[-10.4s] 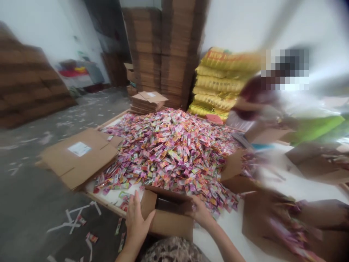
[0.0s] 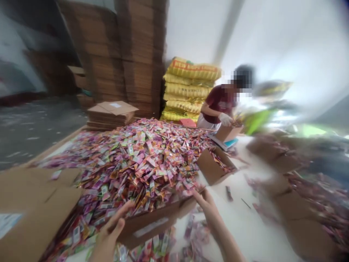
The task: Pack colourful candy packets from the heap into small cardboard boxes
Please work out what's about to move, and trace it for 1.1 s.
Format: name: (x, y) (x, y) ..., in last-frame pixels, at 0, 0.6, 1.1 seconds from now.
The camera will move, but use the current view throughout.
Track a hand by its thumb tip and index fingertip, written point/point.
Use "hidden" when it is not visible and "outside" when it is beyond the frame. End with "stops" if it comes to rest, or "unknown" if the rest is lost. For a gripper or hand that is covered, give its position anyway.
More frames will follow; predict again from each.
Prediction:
small brown cardboard box: (155, 222) (188, 238) (183, 244)
left hand: (122, 221)/(128, 208) outside/(182, 239) (170, 240)/(161, 233)
right hand: (195, 191)/(195, 186) (203, 223)/(203, 211) (197, 246)/(195, 228)

